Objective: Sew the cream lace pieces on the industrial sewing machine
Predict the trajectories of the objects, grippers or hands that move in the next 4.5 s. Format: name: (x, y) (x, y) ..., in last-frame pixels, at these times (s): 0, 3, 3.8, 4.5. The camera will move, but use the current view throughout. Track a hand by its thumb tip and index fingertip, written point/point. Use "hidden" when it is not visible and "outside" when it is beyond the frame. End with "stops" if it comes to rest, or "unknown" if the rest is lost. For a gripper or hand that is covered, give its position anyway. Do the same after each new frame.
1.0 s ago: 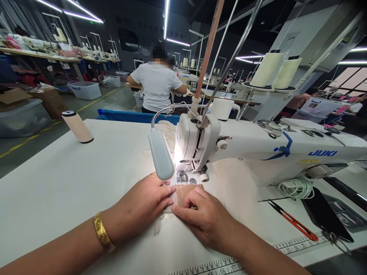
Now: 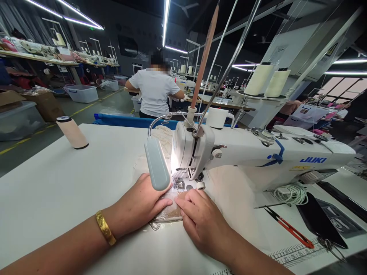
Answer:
sheer cream lace piece: (166, 203) (163, 213) (168, 200) (166, 199)
left hand: (178, 198)/(179, 191) (171, 220)/(166, 222) (176, 202)/(181, 212) (177, 203)/(181, 209)
right hand: (198, 212)/(184, 211) (189, 219)/(176, 216) (197, 211)/(186, 212) (198, 215)/(182, 217)

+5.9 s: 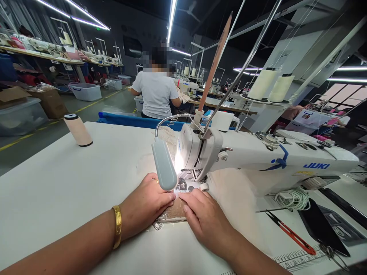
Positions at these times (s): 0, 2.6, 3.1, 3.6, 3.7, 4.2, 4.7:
sheer cream lace piece: (163, 191) (171, 177) (175, 178) (163, 179) stops
sheer cream lace piece: hidden (233, 200) (234, 204) (223, 215) (203, 216) (194, 216) (179, 218)
left hand: (180, 196)/(183, 206) (169, 188)/(179, 182) (172, 192)/(185, 195) (188, 211)/(191, 204) (191, 220)/(191, 205) (184, 241)/(190, 252) (153, 221)/(156, 234)
right hand: (198, 206)/(185, 201) (255, 222)/(250, 227) (253, 219)/(250, 226) (241, 228)/(229, 226) (223, 238)/(211, 229) (221, 229)/(210, 215) (236, 193)/(230, 188)

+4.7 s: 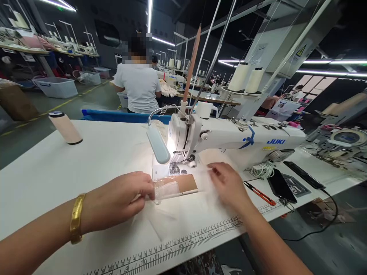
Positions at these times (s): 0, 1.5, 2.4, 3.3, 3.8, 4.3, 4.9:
sheer cream lace piece: (175, 195) (160, 221) (173, 239) (169, 197) (169, 195) stops
left hand: (152, 199)/(157, 209) (149, 219)/(154, 222) (166, 234)/(163, 245) (179, 184)/(170, 193) (178, 180)/(168, 193) (178, 179)/(163, 194) (177, 179)/(161, 194)
right hand: (221, 171)/(217, 168) (198, 220)/(184, 223) (194, 227)/(183, 221) (176, 196)/(181, 194) (178, 190)/(182, 188) (181, 184)/(186, 187) (183, 182)/(187, 188)

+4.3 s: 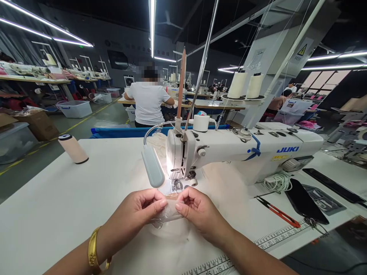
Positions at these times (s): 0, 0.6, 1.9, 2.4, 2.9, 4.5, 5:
sheer cream lace piece: (171, 217) (171, 217) (170, 221) (169, 208) (168, 204) (168, 201) (167, 200)
left hand: (179, 201)/(165, 217) (177, 201)/(162, 218) (178, 197)/(171, 210) (175, 202)/(177, 198) (177, 199)/(177, 197) unknown
right hand: (183, 206)/(189, 208) (185, 204)/(190, 210) (193, 211)/(184, 218) (191, 211)/(187, 220) (190, 210)/(184, 213) (189, 208)/(184, 212) (193, 207)/(185, 212)

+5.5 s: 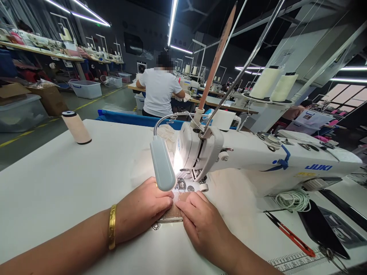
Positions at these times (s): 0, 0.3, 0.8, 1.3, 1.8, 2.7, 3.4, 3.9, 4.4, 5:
sheer cream lace piece: (168, 196) (168, 194) (164, 190) (163, 190) (163, 190) (158, 182) (157, 178) (171, 174) (168, 180) (155, 176)
sheer cream lace piece: hidden hidden hidden hidden hidden hidden hidden (230, 197) (195, 241) (187, 221)
left hand: (179, 199)/(181, 213) (177, 201)/(182, 214) (181, 196)/(181, 207) (181, 195)/(181, 205) (181, 194)/(182, 205) (175, 190)/(176, 181) (162, 175)/(165, 185) (165, 189)/(180, 186) (181, 208)/(192, 212) (172, 216)/(163, 230)
right hand: (197, 212)/(189, 221) (197, 211)/(183, 211) (193, 207)/(182, 204) (195, 204)/(184, 201) (195, 206)/(182, 201) (198, 203)/(190, 192) (228, 224)/(216, 215) (253, 211)/(245, 202) outside (228, 238)/(218, 228)

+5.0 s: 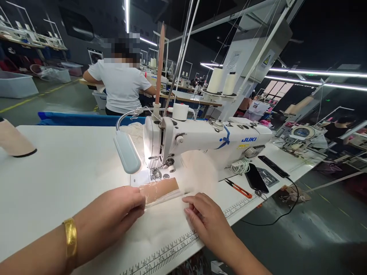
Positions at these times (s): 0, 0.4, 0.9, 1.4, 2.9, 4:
sheer cream lace piece: (163, 206) (155, 207) (138, 207) (141, 233) (145, 205) (139, 239)
left hand: (148, 207)/(140, 221) (139, 205)/(123, 221) (136, 192)/(127, 206) (127, 222)/(123, 233) (139, 209)/(146, 200) unknown
right hand: (198, 209)/(190, 204) (191, 203)/(184, 201) (173, 198)/(172, 205) (178, 248)/(166, 256) (173, 191)/(170, 192) (172, 206)/(180, 220)

